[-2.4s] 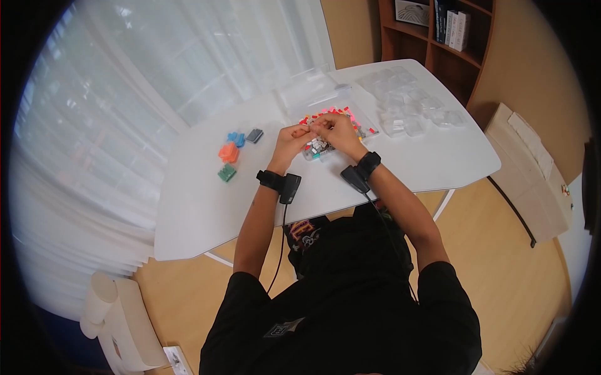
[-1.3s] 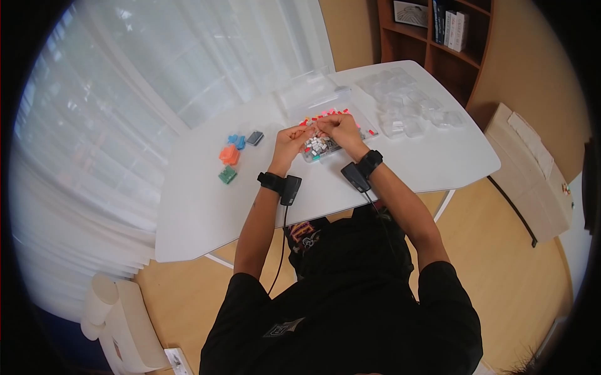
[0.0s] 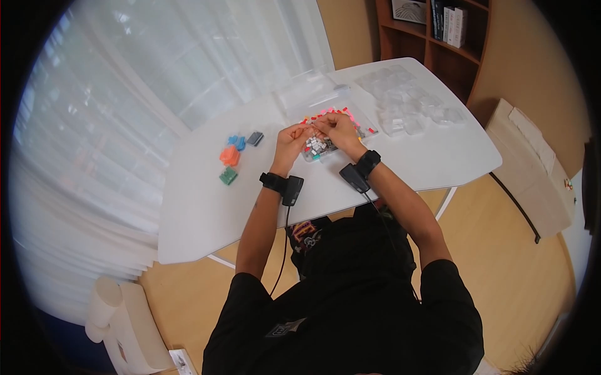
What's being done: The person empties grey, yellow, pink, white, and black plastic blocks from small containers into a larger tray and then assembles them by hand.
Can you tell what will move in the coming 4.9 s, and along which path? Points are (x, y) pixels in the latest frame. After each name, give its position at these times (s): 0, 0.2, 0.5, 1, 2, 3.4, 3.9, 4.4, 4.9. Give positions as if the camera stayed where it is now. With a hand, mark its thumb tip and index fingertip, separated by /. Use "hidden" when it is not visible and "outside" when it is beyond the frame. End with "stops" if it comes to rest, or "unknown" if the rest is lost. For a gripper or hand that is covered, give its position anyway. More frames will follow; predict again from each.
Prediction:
cluster of small brown blocks: (311, 126) (324, 123) (311, 125) (310, 125) (313, 127) (314, 130) (324, 121) (313, 126) (312, 126)
right hand: (317, 124)/(314, 126) (321, 120)/(319, 119) (311, 132)/(308, 127) (312, 126)/(314, 125) (318, 123)/(315, 128) (314, 125)/(316, 130) (326, 117)/(322, 114) (314, 125)/(313, 129) (316, 121)/(315, 131)

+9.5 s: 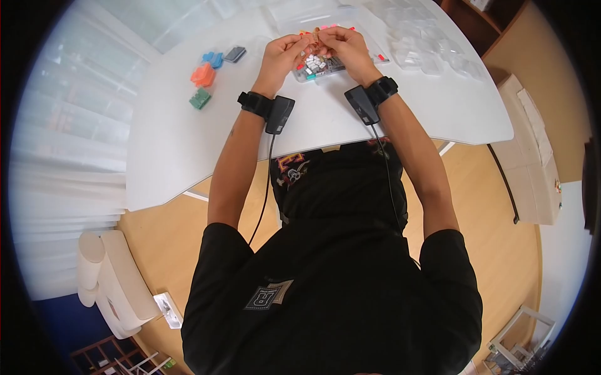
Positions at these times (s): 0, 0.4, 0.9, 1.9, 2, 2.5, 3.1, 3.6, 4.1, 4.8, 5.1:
cluster of small brown blocks: (316, 35) (315, 36) (312, 36) (314, 37) (314, 38) (330, 33) (309, 39) (315, 37) stops
left hand: (307, 40)/(312, 43) (308, 41)/(313, 44) (309, 41)/(315, 44) (312, 44)/(317, 48) (311, 44)/(317, 47) (306, 40)/(310, 38) (297, 30)/(306, 34) (313, 42)/(317, 48) (311, 41)/(316, 49) (314, 46)/(320, 55) (311, 40)/(320, 49)
right hand: (320, 36)/(315, 39) (316, 40)/(312, 41) (315, 40)/(314, 39) (316, 39)/(314, 40) (316, 39)/(313, 40) (329, 31)/(327, 26) (316, 40)/(313, 39) (316, 37)/(314, 41) (317, 37)/(312, 42) (314, 38)/(315, 49) (323, 29)/(318, 45)

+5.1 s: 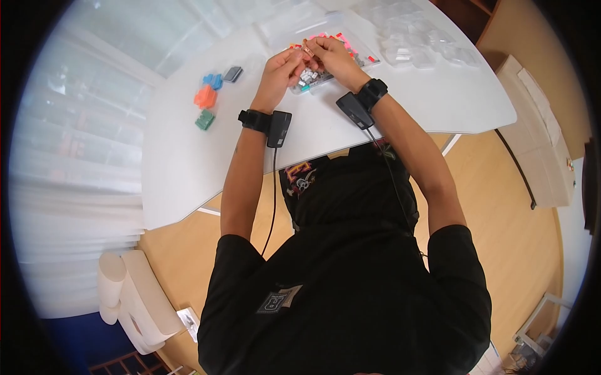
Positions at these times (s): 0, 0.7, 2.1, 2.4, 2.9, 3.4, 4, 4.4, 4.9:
right hand: (308, 40)/(306, 56) (302, 48)/(304, 58) (301, 49)/(306, 61) (306, 44)/(309, 59) (307, 43)/(307, 57) (302, 48)/(299, 58) (305, 47)/(304, 60) (320, 34)/(313, 38) (302, 49)/(301, 52)

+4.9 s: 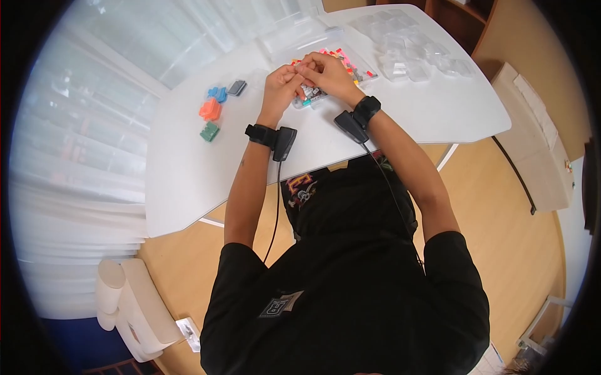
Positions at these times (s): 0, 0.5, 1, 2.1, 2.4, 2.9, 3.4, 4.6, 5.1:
left hand: (301, 72)/(305, 73) (306, 73)/(309, 75) (304, 74)/(307, 79) (305, 75)/(307, 73) (306, 78)/(310, 79) (309, 80)/(313, 86) (305, 78)/(310, 81) (240, 72)/(238, 71) (244, 88)/(240, 79)
right hand: (304, 65)/(303, 68) (304, 64)/(309, 72) (303, 63)/(305, 72) (306, 67)/(303, 66) (305, 68)/(303, 59) (303, 72)/(304, 75) (300, 69)/(304, 72) (322, 54)/(316, 51) (331, 55)/(320, 53)

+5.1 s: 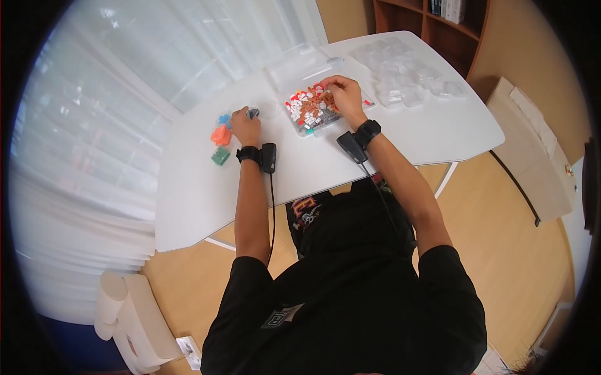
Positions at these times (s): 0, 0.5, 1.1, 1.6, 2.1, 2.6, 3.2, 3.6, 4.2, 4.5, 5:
small clear plastic container: (253, 113) (255, 99) (299, 97) (300, 99) (299, 93) (303, 98) (295, 101) (296, 102) (308, 96) (308, 95) (283, 93)
stack of black blocks: (253, 113) (255, 99) (299, 97) (300, 99) (299, 93) (303, 98) (295, 101) (296, 102) (309, 97) stops
left hand: (253, 117)/(249, 108) (263, 102)/(250, 94) (299, 107)/(293, 88) (300, 109)/(294, 91) (295, 101)/(294, 87) (288, 93)/(304, 95) (285, 92)/(300, 97) (286, 94)/(305, 96) (309, 97)/(302, 86) (313, 103)/(301, 84) (291, 92)/(286, 86)
right hand: (330, 85)/(321, 84) (317, 91)/(311, 90) (305, 105)/(302, 91) (304, 108)/(298, 95) (303, 104)/(302, 90) (305, 104)/(304, 89) (303, 101)/(298, 90) (314, 85)/(315, 81) (319, 83)/(309, 95) (320, 82)/(308, 91) (316, 83)/(304, 93)

